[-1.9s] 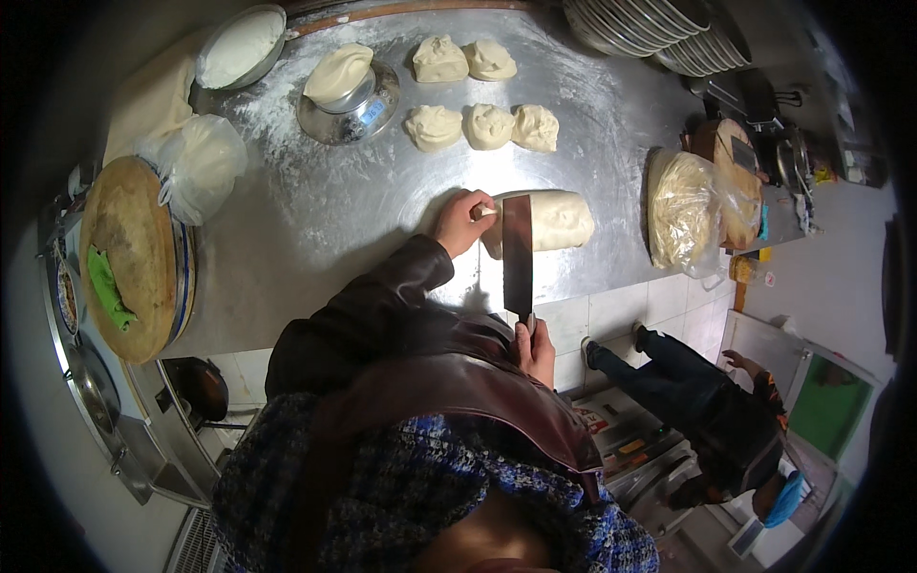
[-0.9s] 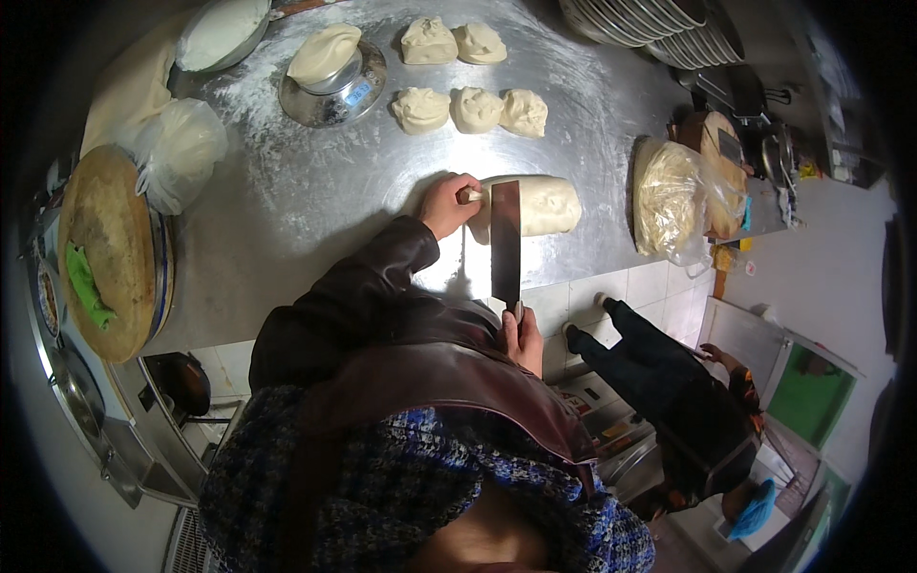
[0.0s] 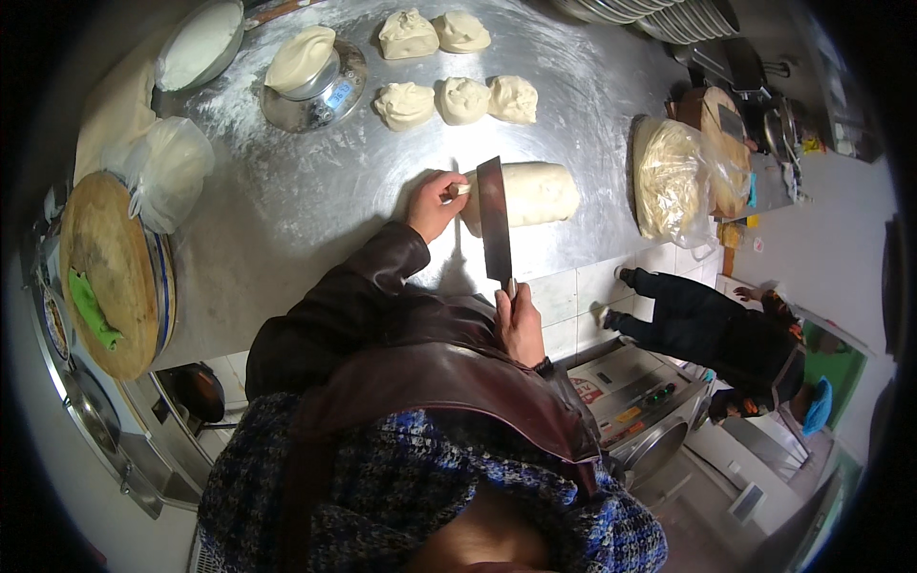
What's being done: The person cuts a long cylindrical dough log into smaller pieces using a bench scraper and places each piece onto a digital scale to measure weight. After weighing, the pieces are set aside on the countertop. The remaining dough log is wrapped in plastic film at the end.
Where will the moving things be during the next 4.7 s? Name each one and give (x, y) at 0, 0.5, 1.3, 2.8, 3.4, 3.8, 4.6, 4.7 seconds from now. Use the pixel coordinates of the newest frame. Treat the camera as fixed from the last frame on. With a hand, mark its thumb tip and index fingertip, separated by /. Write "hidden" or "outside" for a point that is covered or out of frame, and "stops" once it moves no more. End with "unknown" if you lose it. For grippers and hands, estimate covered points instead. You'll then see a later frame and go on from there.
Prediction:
cleaver with wooden handle: (496, 233) (493, 224) (468, 189) (410, 234) (482, 245) (506, 238) (411, 251) (411, 251)
thin dough slice: (470, 201) (466, 201) (398, 132) (304, 40) (304, 40) (304, 40) hidden hidden
left hand: (466, 197)/(467, 182) (462, 202)/(461, 190) (393, 129)/(385, 109) (302, 204)/(272, 187) (341, 205)/(336, 192) (382, 143)/(382, 140) (301, 76)/(282, 61) (298, 79)/(276, 54)
right hand: (498, 295)/(507, 295) (497, 283)/(504, 285) (471, 236)/(479, 228) (456, 270)/(456, 256) (509, 295)/(512, 283) (523, 297)/(527, 291) (305, 68)/(288, 52) (301, 63)/(287, 54)

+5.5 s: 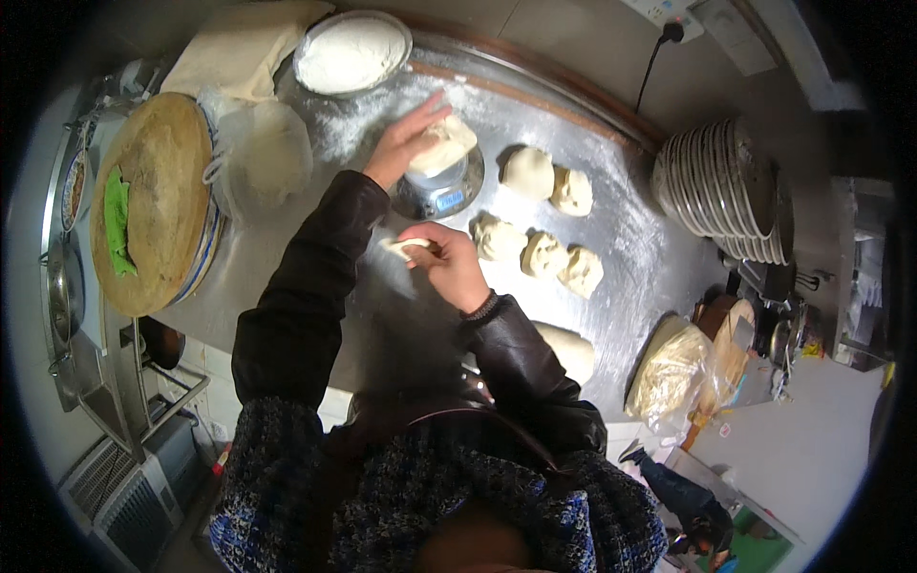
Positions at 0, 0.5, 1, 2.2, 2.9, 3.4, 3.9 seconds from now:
small dough scrap: (410, 248) (422, 306) (434, 291) (434, 299) stops
left hand: (436, 138)/(442, 101) (354, 247)/(358, 220) (354, 259)/(355, 233) (441, 139)/(441, 109) (353, 256)/(346, 225) (353, 254)/(349, 225) (354, 241)/(349, 218)
right hand: (407, 253)/(400, 242) (430, 317)/(419, 305) (436, 303)/(428, 291) (424, 239)/(416, 229) (453, 326)/(443, 321) (442, 331)/(440, 327) (472, 253)/(472, 246)

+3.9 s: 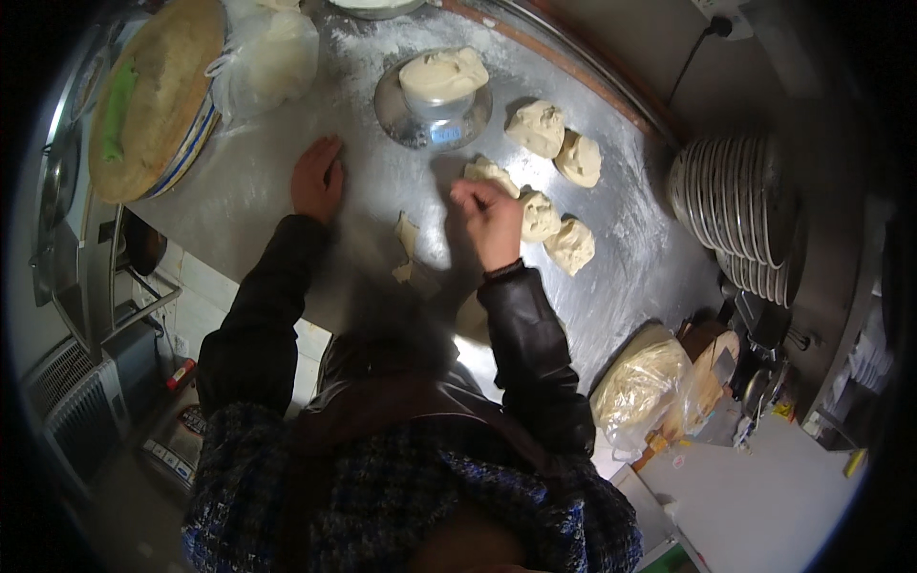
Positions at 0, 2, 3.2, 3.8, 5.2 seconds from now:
small dough scrap: (407, 236) (410, 240) hidden hidden (392, 191)
left hand: (340, 160)/(341, 135) (397, 246)/(401, 243) (452, 64)/(449, 57) (432, 88)/(432, 77) (373, 153)/(418, 165)
right hand: (457, 192)/(459, 186) (417, 242)/(417, 227) (440, 63)/(456, 59) (447, 154)/(443, 135) (421, 196)/(420, 183)

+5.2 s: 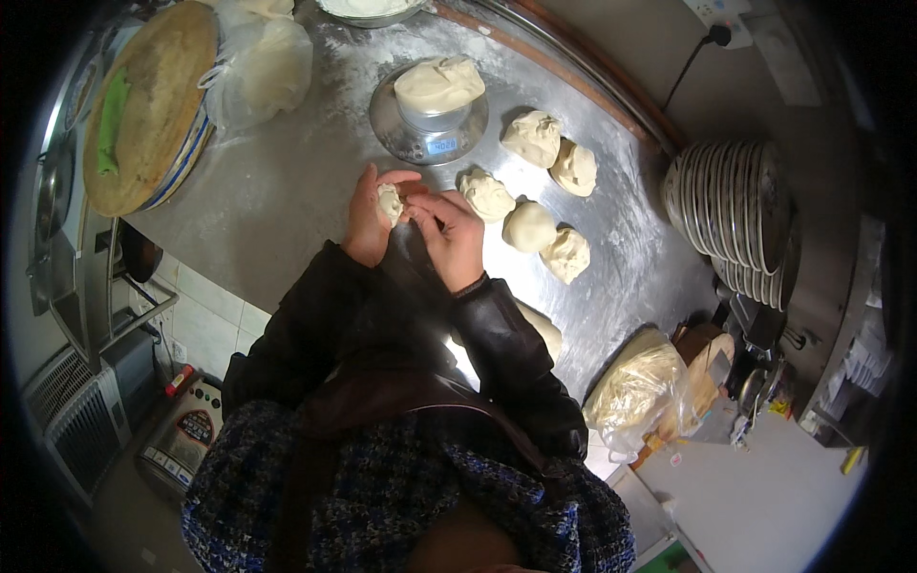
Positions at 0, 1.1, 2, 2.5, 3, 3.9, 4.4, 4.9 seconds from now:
small dough scrap: (388, 203) (399, 193) (342, 186) hidden hidden hidden hidden hidden
left hand: (368, 165)/(414, 176) (392, 149)/(407, 175) (331, 170)/(341, 166) (354, 176)/(360, 175) (351, 159)/(353, 187) (386, 152)/(392, 140) (363, 136)/(369, 122) (354, 155)/(358, 145)
right hand: (417, 209)/(416, 197) (402, 191)/(397, 184) (461, 194)/(451, 167) (440, 318)/(428, 301) (454, 299)/(446, 280) (452, 251)/(451, 239) (506, 149)/(507, 143) (450, 242)/(451, 234)

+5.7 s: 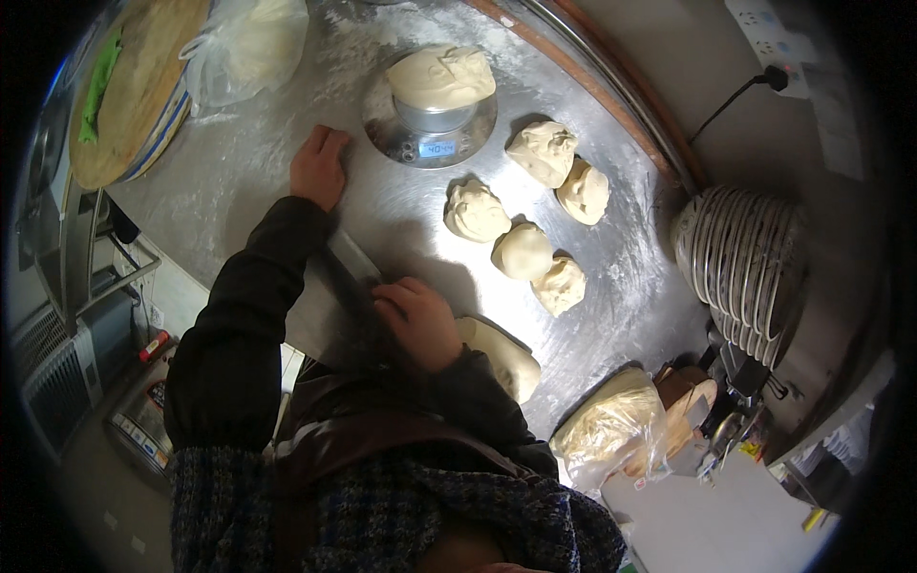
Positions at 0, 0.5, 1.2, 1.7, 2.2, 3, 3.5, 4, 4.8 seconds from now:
oval dough portion: (440, 77) (440, 77) (440, 77) (497, 67) (627, 244) stops
small dough scrap: hidden hidden hidden hidden hidden (501, 372) (506, 379) (468, 409) hidden
clear plastic film: (229, 17) (229, 17) (229, 17) (229, 17) (229, 17) (229, 17) (229, 17) outside (341, 209)
left hand: (329, 154)/(344, 135) (342, 154)/(344, 140) (348, 155)/(348, 137) (341, 157)/(344, 139) (368, 157)/(379, 157) (499, 345)/(518, 335) (283, 144)/(291, 126) outside (435, 355)/(489, 318)
right hand: (382, 303)/(380, 291) (536, 164)/(542, 149) (442, 104)/(482, 64) (516, 58)/(515, 48) (625, 259)/(654, 250) (519, 376)/(517, 357) (551, 380)/(516, 389) (468, 405)/(483, 389) (540, 381)/(543, 370)

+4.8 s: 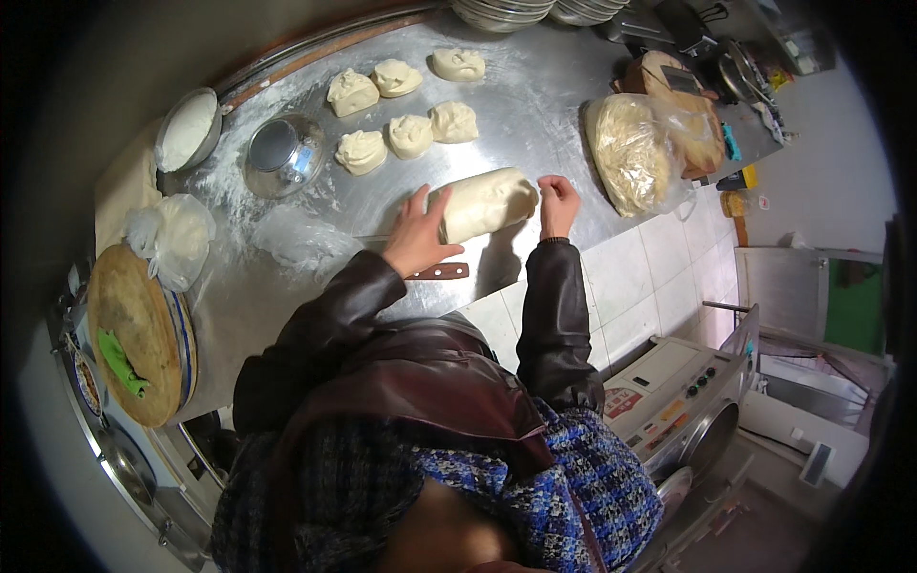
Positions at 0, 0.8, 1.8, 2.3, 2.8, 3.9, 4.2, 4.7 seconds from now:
large dough log: (486, 203) (506, 234) (489, 203) (486, 199) (494, 199) stops
clear plastic film: (301, 238) (301, 238) (301, 238) (301, 238) (321, 240) (347, 261) (323, 229) (307, 228)
left hand: (454, 248)/(445, 186) (486, 266)/(493, 225) (410, 173)/(437, 172) (342, 243)/(330, 215) (278, 278)/(267, 267) (306, 264)/(306, 251) (285, 247)/(283, 245) (273, 249)/(239, 241)
right hand: (541, 184)/(535, 178) (532, 239)/(539, 224) (479, 168)/(471, 153) (464, 167)/(468, 158) (386, 192)/(376, 192) (400, 190)/(401, 161) (340, 294)/(328, 267) (481, 222)/(456, 181)

